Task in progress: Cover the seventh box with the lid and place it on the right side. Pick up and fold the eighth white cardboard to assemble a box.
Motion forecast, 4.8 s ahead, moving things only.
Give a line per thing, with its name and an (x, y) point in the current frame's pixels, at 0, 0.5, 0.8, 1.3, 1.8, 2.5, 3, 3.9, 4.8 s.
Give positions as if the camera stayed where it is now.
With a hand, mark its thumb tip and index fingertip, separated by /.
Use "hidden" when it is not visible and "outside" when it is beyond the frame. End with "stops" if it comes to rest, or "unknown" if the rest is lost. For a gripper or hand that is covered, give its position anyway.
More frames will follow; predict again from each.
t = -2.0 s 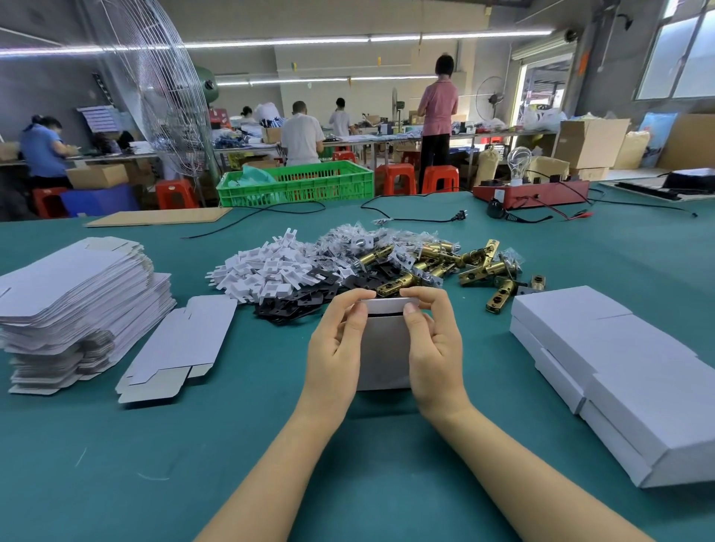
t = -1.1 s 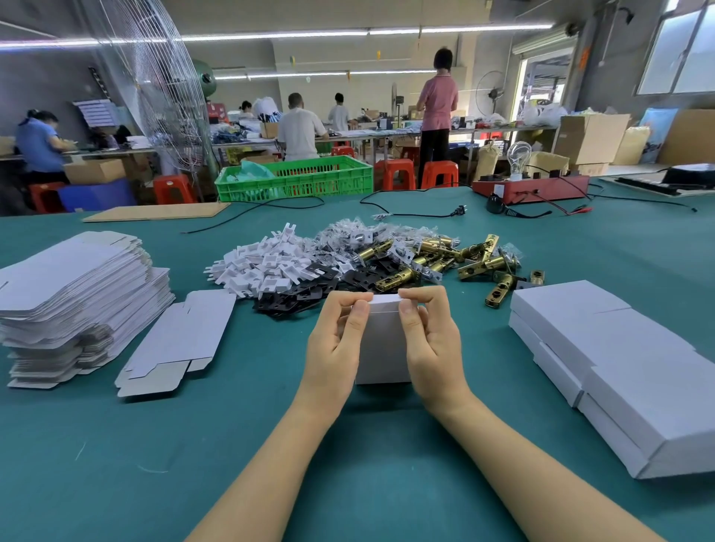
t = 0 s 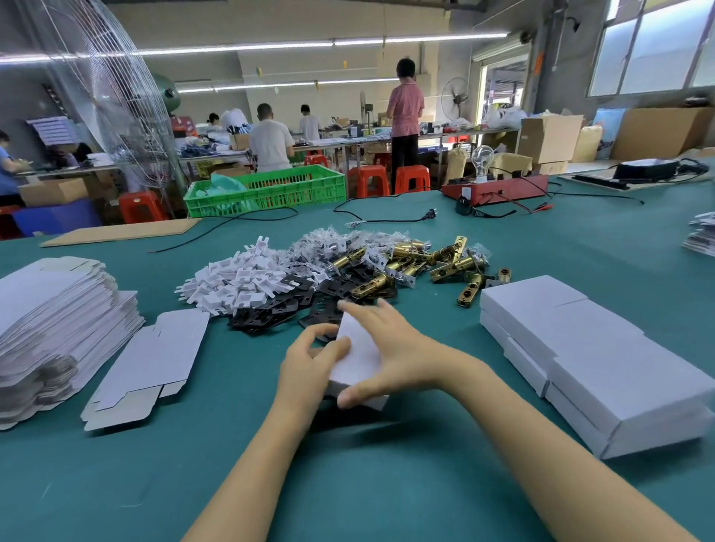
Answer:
white cardboard box (seventh): (360, 360) (407, 310) (549, 242) (525, 289) (527, 285) (526, 284) (539, 283) stops
white folding cardboard box (eighth): (154, 358) (154, 358) (154, 358) (154, 358) (154, 358) (154, 358) (154, 358) (174, 305) (361, 311)
left hand: (347, 339)/(345, 332) (337, 323)/(353, 342) (349, 330)/(362, 351) (354, 334)/(363, 355) (354, 335)/(364, 355) (356, 336)/(366, 356) (335, 330)/(348, 341) (163, 321)/(169, 336) (331, 323)/(340, 314)
right hand: (337, 396)/(337, 300) (378, 330)/(404, 263) (515, 239)/(589, 216) (482, 286)/(527, 278) (512, 304)/(510, 267) (515, 335)/(512, 266) (425, 288)/(413, 288) (412, 326)/(401, 329) (421, 258)/(429, 249)

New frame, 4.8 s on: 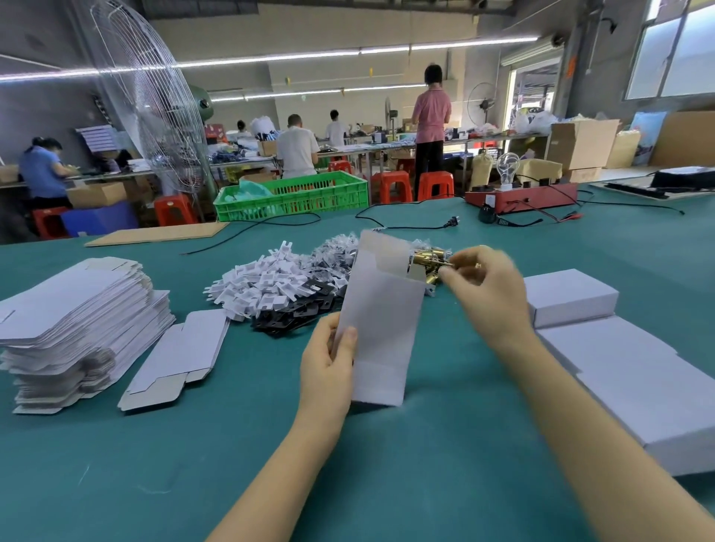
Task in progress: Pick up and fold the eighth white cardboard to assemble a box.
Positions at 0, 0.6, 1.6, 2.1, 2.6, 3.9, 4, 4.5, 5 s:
white folding cardboard box (eighth): (380, 318) (386, 312) (375, 304) (389, 325) (406, 312) (378, 315) (370, 314) stops
left hand: (351, 329)/(359, 320) (358, 319)/(372, 310) (382, 347)/(334, 301) (387, 314)/(374, 311) (395, 319)/(387, 304) (392, 329)/(366, 300) (389, 320)/(357, 289) (321, 273)/(383, 273) (332, 269)/(380, 267)
right hand: (440, 268)/(450, 258) (405, 300)/(418, 291) (365, 302)/(401, 300) (376, 297)/(370, 281) (455, 243)/(406, 263) (424, 251)/(378, 271) (399, 259)/(376, 280) (394, 264)/(363, 282) (397, 252)/(359, 270)

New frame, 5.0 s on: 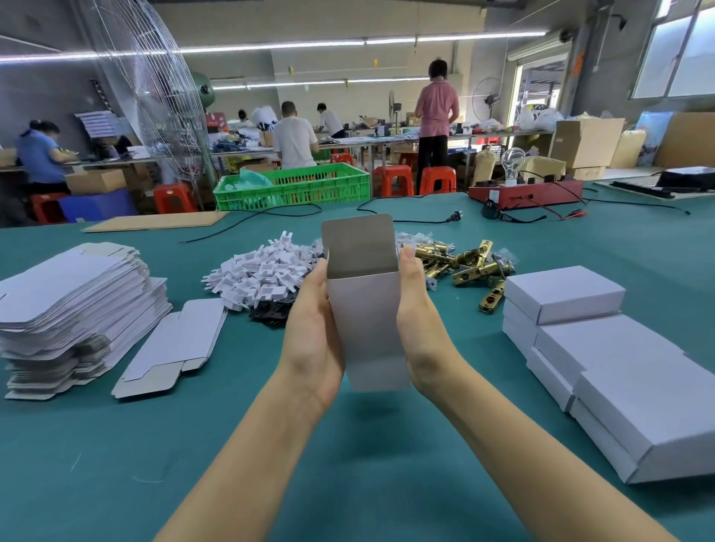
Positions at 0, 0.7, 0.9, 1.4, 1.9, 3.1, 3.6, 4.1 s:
white folding cardboard box (eighth): (365, 307) (369, 312) (370, 316) (373, 325) (370, 332) (377, 332) stops
left hand: (333, 259)/(382, 258) (342, 277)/(366, 255) (342, 277)/(366, 250) (346, 278)/(353, 256) (331, 279)/(350, 277) (350, 262)/(357, 259) (343, 252)/(356, 263) (351, 258)/(363, 256)
right hand: (401, 243)/(361, 261) (387, 256)/(369, 268) (387, 270)/(370, 264) (386, 265)/(375, 252) (392, 263)/(366, 276) (382, 258)/(370, 256) (383, 253)/(369, 260) (384, 254)/(372, 264)

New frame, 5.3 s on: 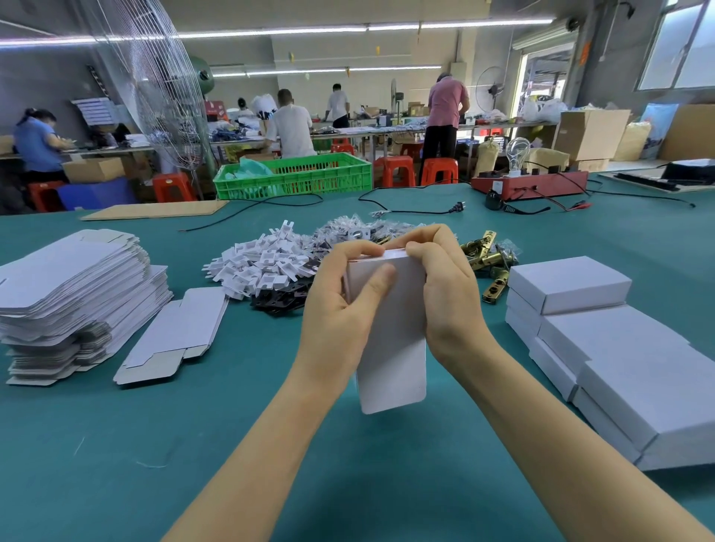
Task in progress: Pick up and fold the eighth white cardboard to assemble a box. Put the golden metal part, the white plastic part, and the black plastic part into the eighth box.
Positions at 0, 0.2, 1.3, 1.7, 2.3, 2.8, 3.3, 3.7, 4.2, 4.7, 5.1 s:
white folding cardboard box (eighth): (389, 322) (381, 307) (330, 283) (384, 307) (378, 311) (317, 299) (301, 302) (312, 303) (315, 302) (317, 304) (364, 307)
golden metal latch: hidden hidden hidden hidden hidden (390, 276) (390, 276) (380, 281) (407, 268) (425, 267) (418, 227)
left hand: (392, 263)/(389, 258) (391, 280)/(382, 234) (364, 307)/(330, 273) (404, 331)/(357, 311) (386, 342)/(392, 329) (341, 310)/(325, 306) (324, 302)/(306, 302) (335, 308)/(318, 304) (339, 308)/(318, 303) (340, 309)/(322, 300) (376, 331)/(362, 308)
right hand: (408, 248)/(395, 251) (402, 250)/(394, 248) (335, 303)/(342, 264) (371, 301)/(393, 273) (338, 329)/(394, 272) (442, 306)/(435, 286) (434, 296)/(416, 283) (393, 282)/(369, 266) (401, 264)/(403, 254) (450, 245)/(448, 253) (441, 200)/(433, 217)

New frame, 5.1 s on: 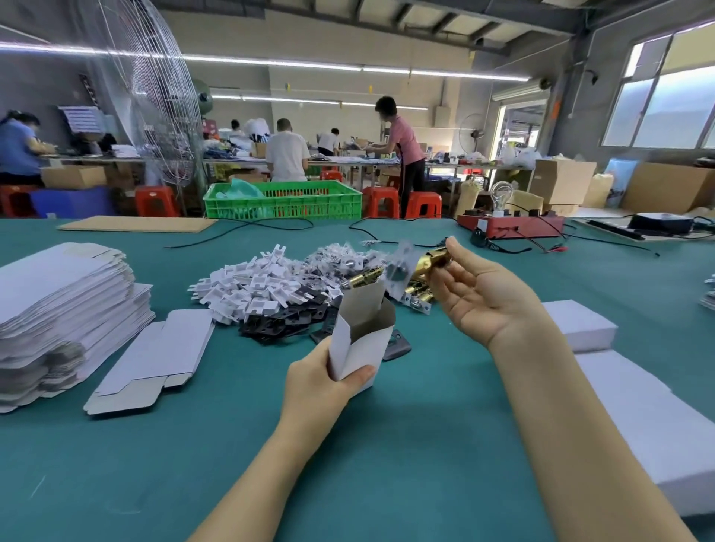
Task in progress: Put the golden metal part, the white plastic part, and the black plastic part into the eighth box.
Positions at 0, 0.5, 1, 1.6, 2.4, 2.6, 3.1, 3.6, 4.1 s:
white folding cardboard box (eighth): (360, 341) (361, 344) (365, 345) (359, 345) (363, 347) (349, 341) (304, 336) (343, 342) (352, 343)
golden metal latch: (420, 266) (390, 294) (379, 311) (375, 319) hidden hidden hidden hidden hidden
left hand: (370, 366)/(358, 343) (372, 369)/(362, 350) (376, 370)/(361, 356) (373, 364)/(361, 358) (371, 364)/(363, 351) (361, 356)/(344, 367) (322, 335)/(309, 338) (359, 356)/(350, 342) (367, 361)/(357, 341)
right hand: (442, 241)/(434, 256) (405, 249)/(411, 263) (375, 267)/(391, 274) (378, 299)/(395, 282) (393, 303)/(394, 308) (400, 302)/(394, 307) (395, 346)/(398, 327) (389, 351)/(389, 336) (404, 341)/(406, 322)

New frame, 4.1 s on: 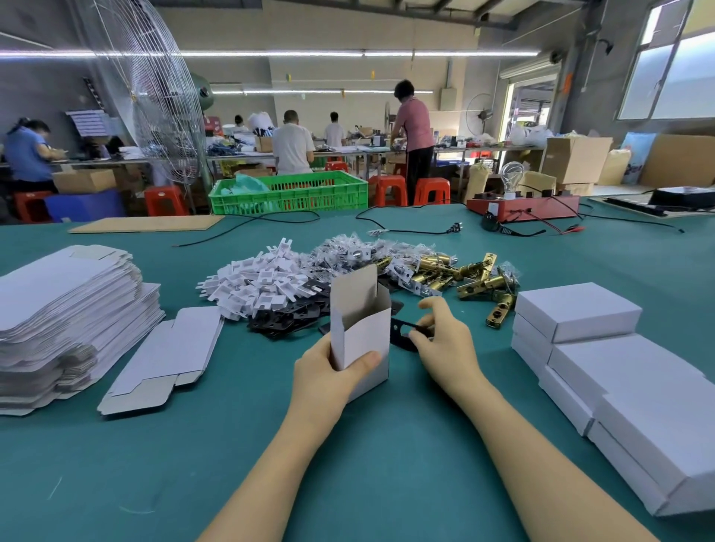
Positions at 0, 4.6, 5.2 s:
white folding cardboard box (eighth): (361, 335) (370, 350) (380, 350)
white plastic part: hidden (286, 231) (457, 238)
left hand: (378, 353)/(366, 333) (398, 378)/(386, 354) (397, 362)/(390, 357)
right hand: (415, 331)/(416, 311) (307, 233)/(295, 229) (466, 221)/(475, 224)

